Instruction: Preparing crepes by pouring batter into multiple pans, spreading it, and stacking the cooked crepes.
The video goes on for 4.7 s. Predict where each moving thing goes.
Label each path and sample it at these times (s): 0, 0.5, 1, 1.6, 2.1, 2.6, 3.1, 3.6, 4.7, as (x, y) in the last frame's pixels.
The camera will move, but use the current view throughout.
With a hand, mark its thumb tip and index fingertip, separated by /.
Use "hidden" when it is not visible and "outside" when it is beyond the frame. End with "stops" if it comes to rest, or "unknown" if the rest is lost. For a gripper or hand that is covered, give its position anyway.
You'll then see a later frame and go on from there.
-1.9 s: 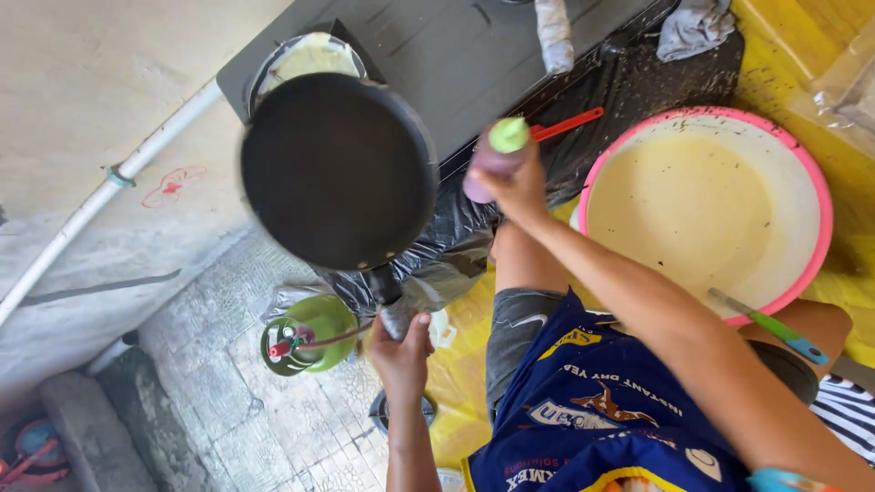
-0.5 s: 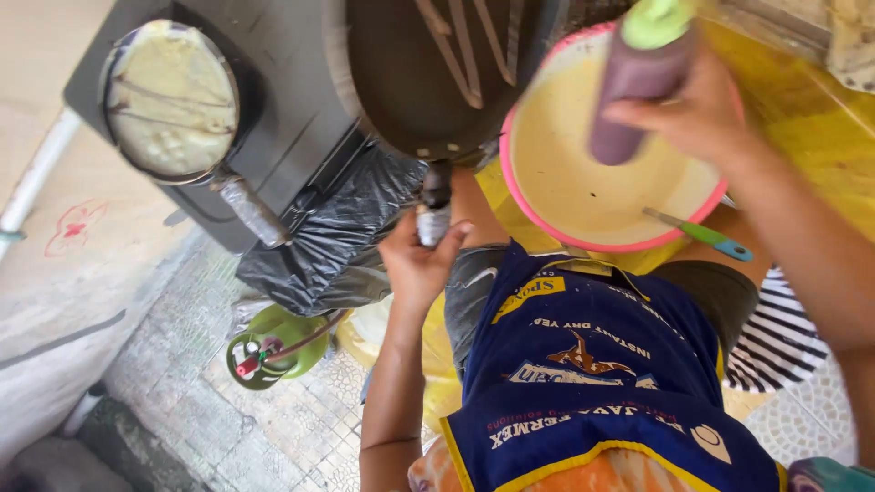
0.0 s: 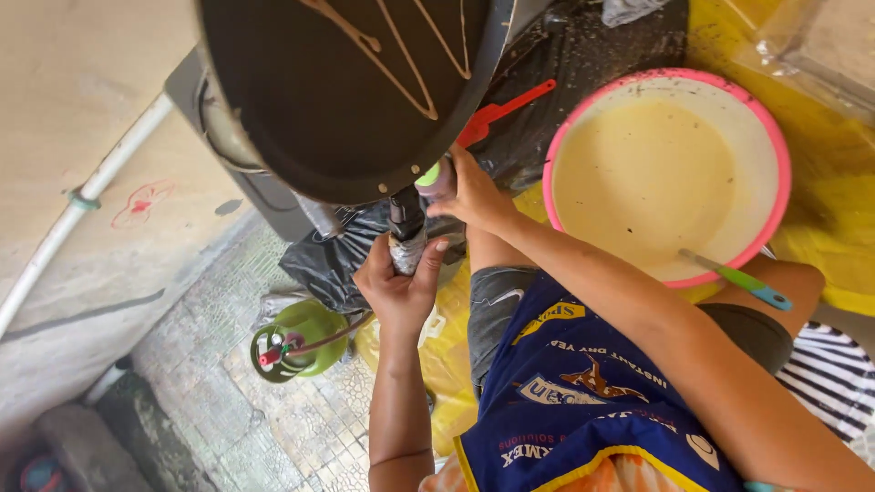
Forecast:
black frying pan with wrapped handle: (353, 55) (617, 110) (646, 137) (674, 120) (660, 123) (733, 123) (750, 174) (809, 156) (726, 143)
metal ladle with green handle: (725, 272) (733, 262) (833, 242) (809, 194) (849, 155) (829, 186) (829, 193) outside (735, 263)
left hand: (442, 242)/(413, 248) (544, 228)/(514, 232) (558, 220)/(526, 220) (594, 187)/(572, 211) (580, 232)/(585, 250) (628, 205)/(617, 233) (636, 256)/(611, 262) (660, 284)/(647, 285) (566, 215)/(563, 235)
right hand: (431, 215)/(443, 144) (748, 280)/(750, 297) (859, 291)/(874, 265) (853, 253)/(845, 224) outside (867, 263)/(872, 225) (848, 276)/(873, 235) outside (717, 284)/(748, 296)

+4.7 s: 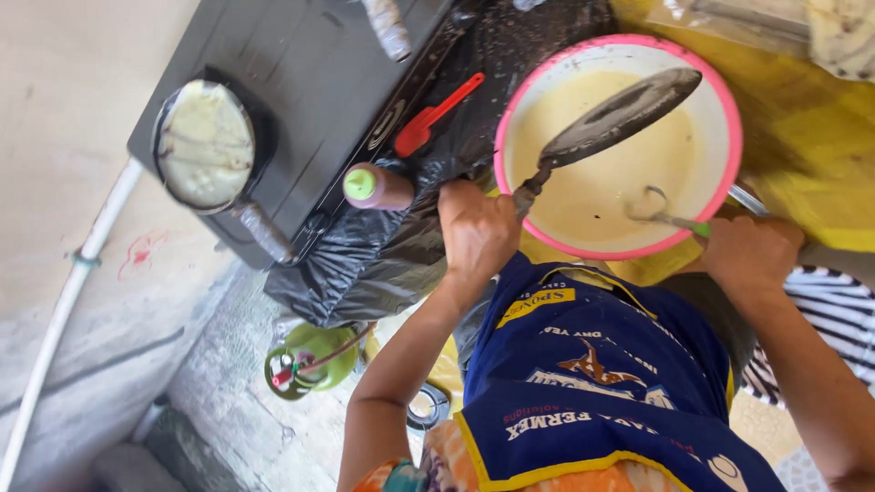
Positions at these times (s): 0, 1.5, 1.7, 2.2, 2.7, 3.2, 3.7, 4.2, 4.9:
black frying pan with wrapped handle: (622, 116) (384, 64) (212, 152) stops
black frying pan with wrapped handle: (205, 146) (84, 154) (147, 92) (591, 89) outside outside (338, 45) (165, 254) (604, 177)
chocolate squeeze bottle with green cap: (379, 187) (379, 187) (379, 187) (379, 187) (379, 187) (379, 187) (379, 187) (368, 191) (677, 233)
metal ladle with green handle: (686, 224) hidden hidden hidden (698, 241) stops
left hand: (500, 207)/(501, 226) (347, 210)/(353, 222) (291, 220)/(301, 235) (242, 237)/(259, 227) (324, 263)/(297, 277) (430, 234)/(393, 233) (508, 240)/(486, 210) (308, 342)/(323, 348) (544, 271)/(528, 288)
right hand: (675, 247)/(710, 253) (190, 222)/(202, 229) (292, 185)/(267, 190) (672, 244)/(633, 215) outside outside (512, 179)/(508, 189) (363, 223)/(368, 162) (620, 251)/(661, 206)

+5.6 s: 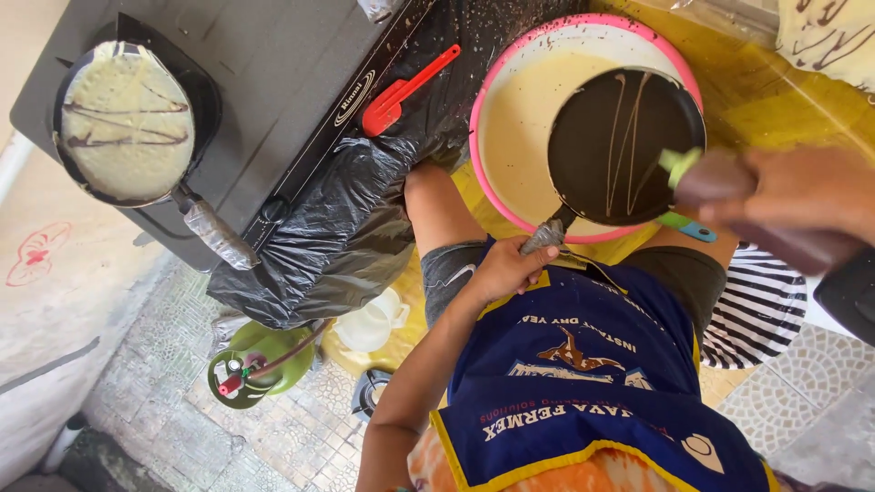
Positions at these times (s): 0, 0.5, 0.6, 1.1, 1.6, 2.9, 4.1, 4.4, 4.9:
black frying pan with wrapped handle: (626, 146) (196, 66) (30, 90) (432, 76) (544, 110) (552, 48) (683, 91) (663, 103) (635, 72)
chocolate squeeze bottle with green cap: (759, 208) (466, 131) (384, 160) (330, 157) stops
metal ladle with green handle: (677, 223) (677, 223) (677, 223) (677, 223) (705, 168) (726, 64) (769, 124) (780, 111) (667, 194)
left hand: (557, 250)/(536, 267) (353, 257)/(354, 265) (305, 288)/(321, 297) (432, 251)/(424, 267) (498, 209)/(482, 234) (522, 193)/(530, 211) (581, 213)/(560, 232) (564, 208)/(546, 224) (531, 179)/(493, 184)
right hand: (700, 217)/(737, 191) (464, 180)/(465, 111) (389, 196)/(380, 130) (545, 197)/(546, 180) (751, 200)/(745, 197) (829, 111)/(796, 85) (827, 206)/(850, 156) (815, 185)/(859, 147) (699, 217)/(695, 214)

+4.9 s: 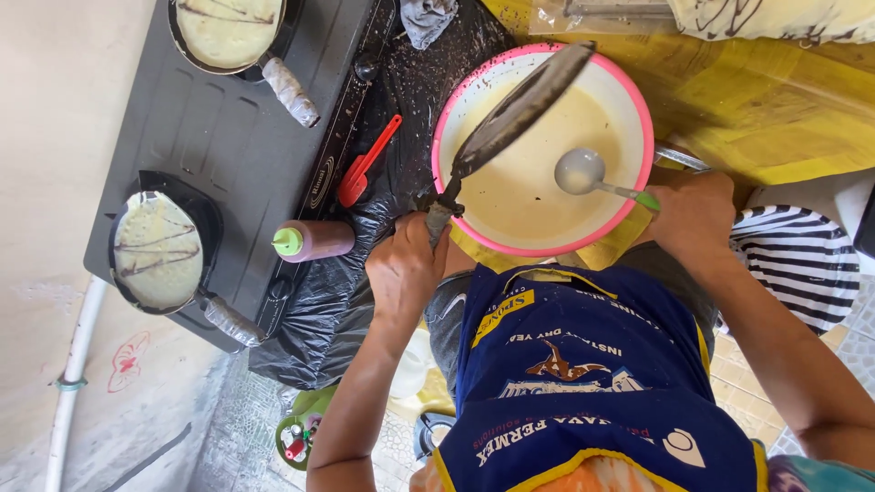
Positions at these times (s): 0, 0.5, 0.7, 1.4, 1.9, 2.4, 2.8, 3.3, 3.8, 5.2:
black frying pan with wrapped handle: (525, 109) (541, 136) (534, 134) (489, 145) (329, 27) (234, 10) (226, 38) stops
black frying pan with wrapped handle: (228, 21) (228, 21) (228, 21) (228, 21) outside (590, 19) outside outside (224, 162) (526, 169)
chocolate squeeze bottle with green cap: (314, 241) (314, 241) (314, 241) (314, 241) (314, 241) (314, 241) (314, 241) (314, 241) hidden (652, 178)
metal ladle with green handle: (622, 193) (615, 205) (607, 208) (618, 209) (626, 210) stops
left hand: (453, 225)/(423, 238) (474, 225)/(447, 247) (467, 220)/(451, 242) (481, 235)/(471, 254) (349, 137)/(369, 163) (278, 81)/(306, 91) (323, 146)/(389, 162) (496, 207)/(507, 205) (419, 272)/(401, 253) (511, 277)/(499, 288)
right hand: (651, 210)/(649, 207) (626, 216)/(631, 217) (623, 213)/(642, 222) (313, 110)/(342, 87) (310, 2)/(302, 23) (670, 157)/(666, 177) (774, 98)/(804, 70) (754, 68)/(798, 12) (409, 220)/(424, 250) (597, 218)/(638, 180)

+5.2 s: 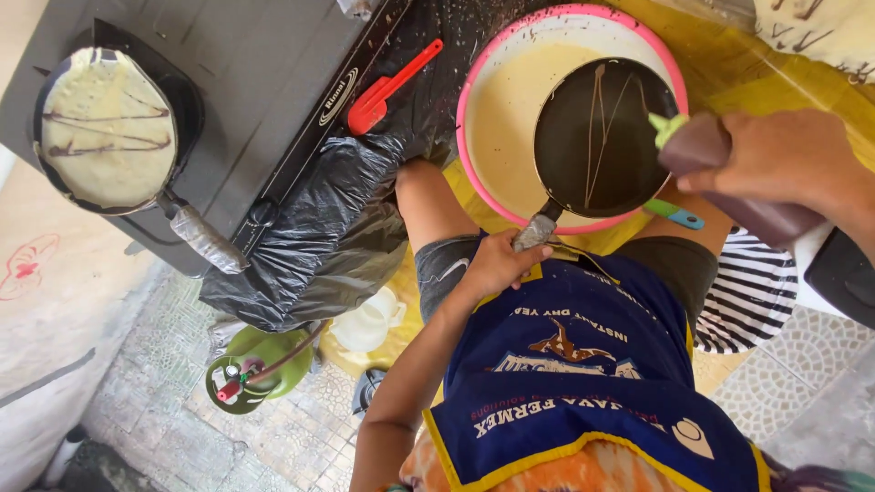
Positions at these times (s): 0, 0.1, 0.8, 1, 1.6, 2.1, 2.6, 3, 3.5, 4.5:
black frying pan with wrapped handle: (606, 138) (607, 138) (37, 139) (311, 86) (519, 109) (546, 82) (537, 56) (544, 68) (622, 40) (675, 68)
chocolate squeeze bottle with green cap: (738, 178) (738, 215) (327, 171) (325, 169) stops
metal ladle with green handle: (663, 209) (663, 209) (663, 209) (663, 209) (669, 164) (706, 152) (682, 102) (695, 72) (691, 113) (734, 150)
left hand: (551, 252)/(531, 261) (549, 248)/(529, 258) (318, 328)/(317, 321) (394, 292)/(390, 292) (484, 212)/(460, 237) (485, 176)/(459, 188) (493, 149)/(480, 179) (500, 195)/(508, 209) (551, 160)/(551, 188) (576, 213)/(561, 223)
right hand: (668, 207)/(712, 177) (675, 217)/(711, 179) (332, 203)/(327, 142) (428, 176)/(427, 164) (713, 187)/(709, 187) (763, 193)/(770, 155) (750, 150)/(743, 114) (777, 125)/(765, 90) (766, 163)/(763, 133) (810, 225)/(816, 175)

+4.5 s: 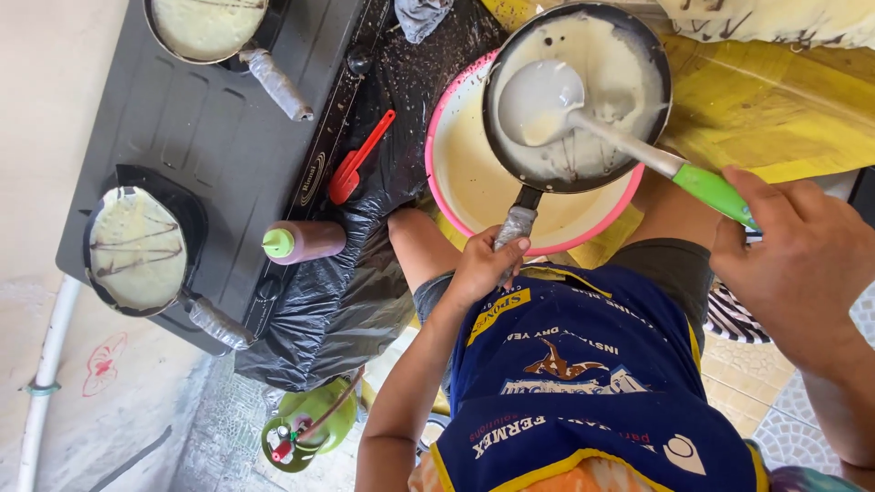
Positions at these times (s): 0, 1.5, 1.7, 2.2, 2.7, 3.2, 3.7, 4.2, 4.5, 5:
black frying pan with wrapped handle: (137, 250) (137, 250) (137, 250) (137, 250) (137, 250) (23, 273) (390, 158) outside outside outside
black frying pan with wrapped handle: (577, 97) (524, 160) (530, 153) (520, 152) (500, 178) (234, 142) (138, 246) stops
metal ladle with green handle: (652, 157) (591, 232) (575, 243) (548, 257) hidden hidden hidden (650, 223) stops
left hand: (527, 242)/(519, 251) (452, 239)/(449, 260) (468, 237)/(463, 250) (483, 228)/(466, 239) (480, 243)/(472, 247) (311, 272)/(322, 271) (210, 309)/(223, 310) (274, 350)/(317, 312) (302, 329)/(347, 320) (520, 245)/(501, 199)
right hand: (744, 213)/(732, 166) (606, 241)/(618, 246) (604, 240)/(612, 238) (583, 227)/(582, 204) (259, 335)/(285, 312) (115, 348)/(147, 354) (505, 252)/(473, 244) (747, 139)/(769, 123) (795, 98)/(852, 39) (578, 155)/(550, 199)

